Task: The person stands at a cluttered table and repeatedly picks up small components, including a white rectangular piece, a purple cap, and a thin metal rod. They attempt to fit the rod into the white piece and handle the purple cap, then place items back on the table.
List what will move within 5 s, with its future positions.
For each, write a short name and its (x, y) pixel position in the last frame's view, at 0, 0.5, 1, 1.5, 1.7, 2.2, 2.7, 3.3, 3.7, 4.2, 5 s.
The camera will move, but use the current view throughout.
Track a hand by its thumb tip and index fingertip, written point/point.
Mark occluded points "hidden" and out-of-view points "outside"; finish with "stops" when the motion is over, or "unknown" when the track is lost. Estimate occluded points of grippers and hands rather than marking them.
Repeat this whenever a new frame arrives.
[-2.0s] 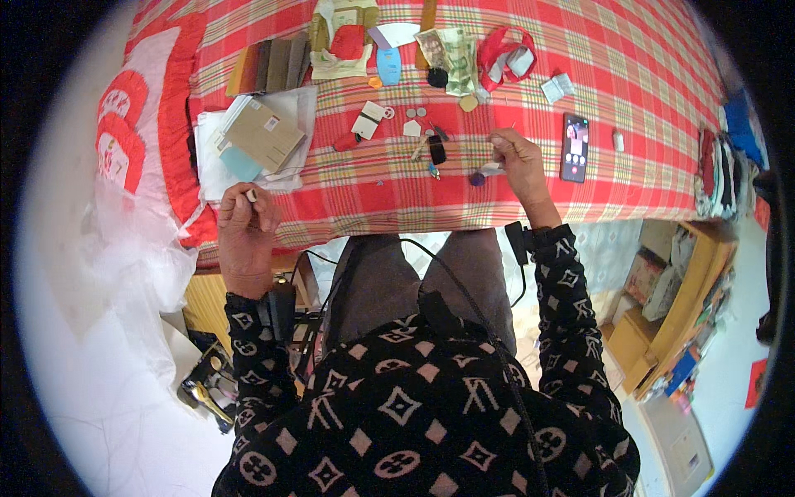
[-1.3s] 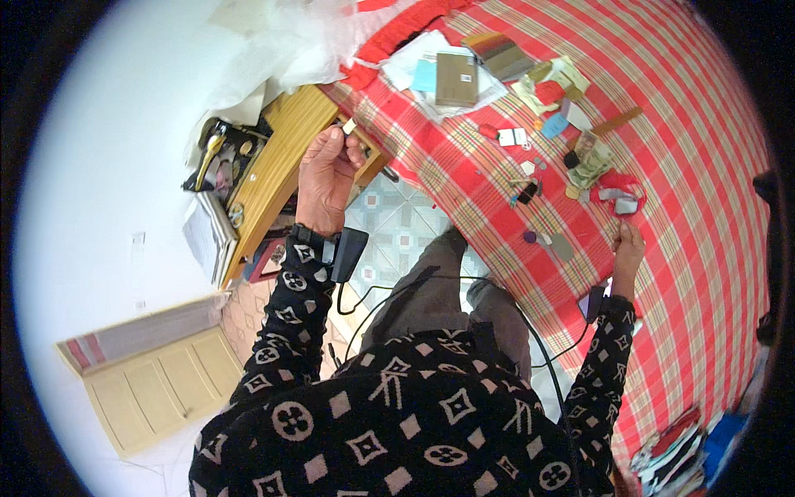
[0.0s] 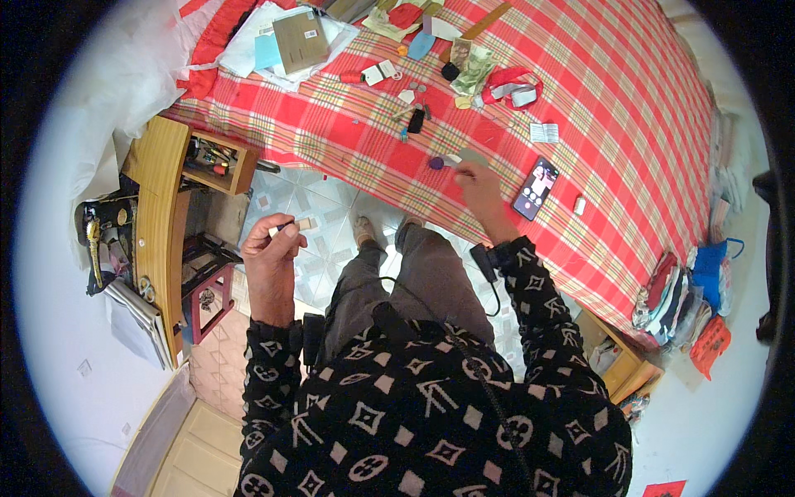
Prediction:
purple thread ball: (436, 163) (436, 163) (435, 158) (405, 188) (401, 186) (207, 235) (140, 307) (125, 353) (143, 389) (143, 363) (158, 299)
small white spool with dark thread: (276, 230) (283, 236) (312, 225) hidden hidden hidden hidden hidden hidden hidden hidden
small spool with purple thread: (302, 225) (308, 234) (337, 233) hidden hidden hidden hidden hidden hidden hidden (185, 322)
left hand: (291, 226)/(290, 218) (296, 233)/(299, 229) (325, 218)/(333, 214) (422, 196)/(421, 187) (404, 190)/(405, 184) (188, 239)/(207, 214) (130, 317)/(139, 295) (120, 360)/(123, 348) (135, 393)/(140, 386) (137, 372)/(138, 359) (156, 301)/(162, 277)
right hand: (455, 172)/(455, 164) (460, 114)/(463, 108) (436, 161)/(436, 150) (413, 200)/(417, 180) (425, 193)/(423, 172) (498, 97)/(492, 95) (507, 72)/(502, 71) (514, 59)/(511, 60) (523, 58)/(519, 59) (524, 57)/(525, 46) (222, 276)/(221, 273)

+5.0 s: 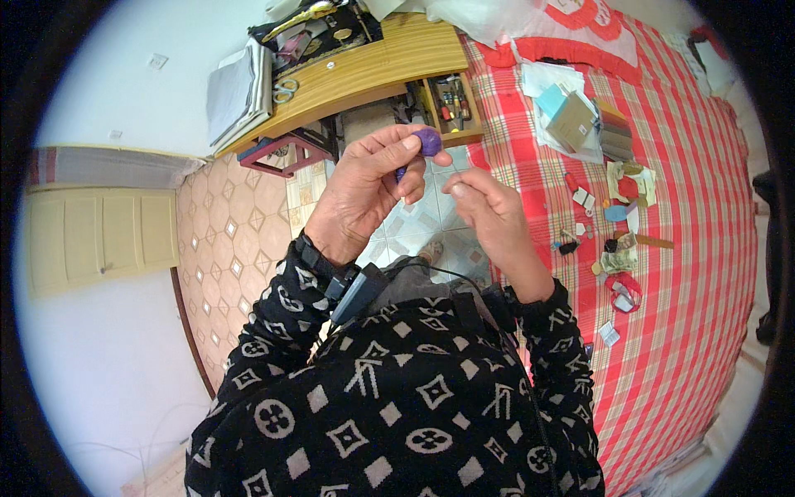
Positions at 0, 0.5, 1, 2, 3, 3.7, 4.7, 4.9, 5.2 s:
purple thread ball: (427, 142) (389, 167) (395, 194) hidden (499, 276) (504, 246) (513, 269) (516, 241) (520, 252)
small spool with purple thread: (401, 174) (359, 176) hidden hidden hidden hidden hidden hidden hidden
left hand: (412, 135)/(433, 133) (391, 175)/(392, 158) (394, 203)/(392, 193) (470, 229)/(468, 219) (489, 265)/(489, 254) (493, 251)/(490, 239) (505, 252)/(503, 241) (504, 240)/(506, 226) (502, 265)/(510, 260)
right hand: (453, 191)/(447, 187) (409, 218)/(406, 211) (401, 239)/(408, 238) (466, 247)/(470, 248) (489, 260)/(491, 258) (493, 274)/(495, 274) (512, 251)/(513, 257) (486, 272)/(489, 270) (511, 270)/(509, 263)

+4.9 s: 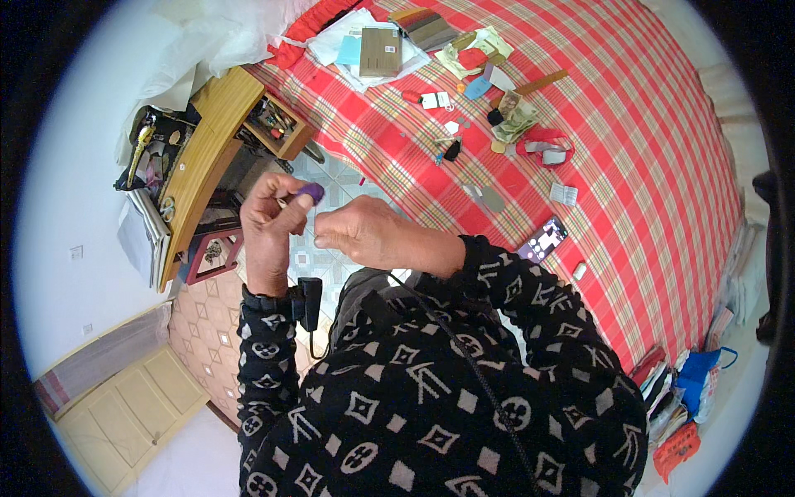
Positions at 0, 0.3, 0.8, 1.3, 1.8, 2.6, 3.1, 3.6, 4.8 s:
purple thread ball: (311, 193) (324, 197) (347, 206) (368, 194) (392, 167) (364, 104) (365, 92) (389, 95) (389, 95)
left hand: (307, 200)/(300, 188) (336, 218)/(341, 209) (336, 205)/(333, 193) (359, 195)/(357, 183) (382, 179)/(384, 166) (346, 112)/(355, 103) (360, 94)/(362, 91) (361, 106)/(361, 103) (329, 170)/(330, 167)
right hand: (320, 235)/(328, 231) (337, 216)/(338, 212) (348, 198)/(354, 199) (372, 187)/(376, 192) (396, 192)/(403, 197) (477, 190)/(475, 178) (492, 215)/(501, 206) (496, 191)/(505, 185) (473, 160)/(472, 157)

